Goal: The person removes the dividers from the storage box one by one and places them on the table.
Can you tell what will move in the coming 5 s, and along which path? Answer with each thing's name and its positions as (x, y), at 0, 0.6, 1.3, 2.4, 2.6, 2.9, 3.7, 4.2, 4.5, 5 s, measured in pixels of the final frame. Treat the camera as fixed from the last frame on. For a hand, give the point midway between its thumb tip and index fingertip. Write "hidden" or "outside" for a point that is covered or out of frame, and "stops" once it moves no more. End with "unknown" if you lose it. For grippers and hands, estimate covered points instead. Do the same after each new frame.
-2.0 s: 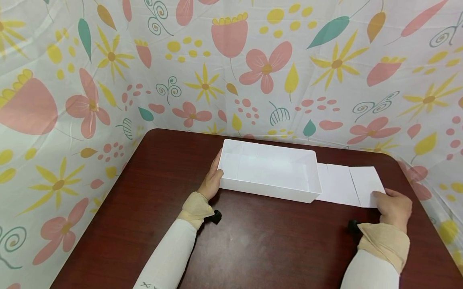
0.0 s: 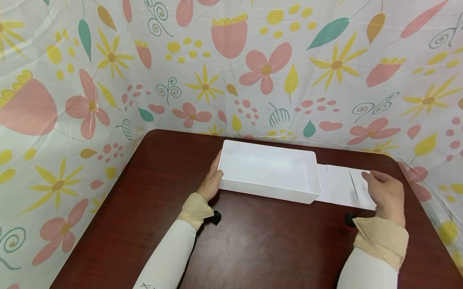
right hand: (376, 172) (353, 157) (317, 153) (265, 165) (258, 166) (248, 165) (243, 169) stops

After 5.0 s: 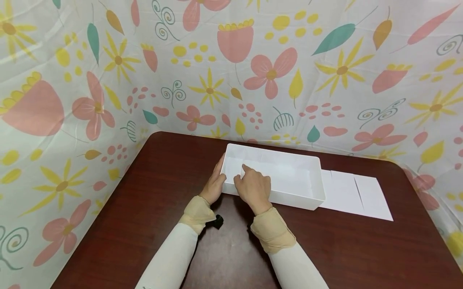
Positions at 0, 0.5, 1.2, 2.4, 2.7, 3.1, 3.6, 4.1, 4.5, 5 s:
white rectangular divider: (242, 164) (242, 163) (243, 159) (245, 156) (246, 153) (248, 151) (249, 150) (250, 155) (263, 165) (286, 178)
right hand: (248, 170) (248, 169) (249, 164) (251, 161) (253, 159) (255, 157) (257, 156) (260, 157) (277, 168) (301, 180)

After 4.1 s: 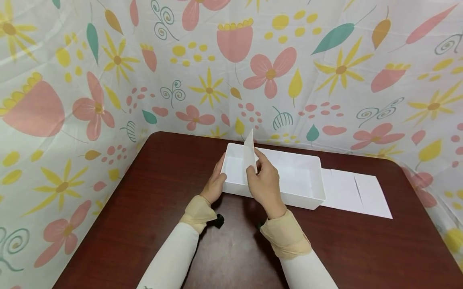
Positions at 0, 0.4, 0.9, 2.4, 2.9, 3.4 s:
white rectangular divider: (250, 154) (263, 165) (286, 177) (359, 233) (359, 240) (360, 240)
right hand: (260, 156) (277, 167) (301, 179) (376, 231) (377, 243) (379, 245)

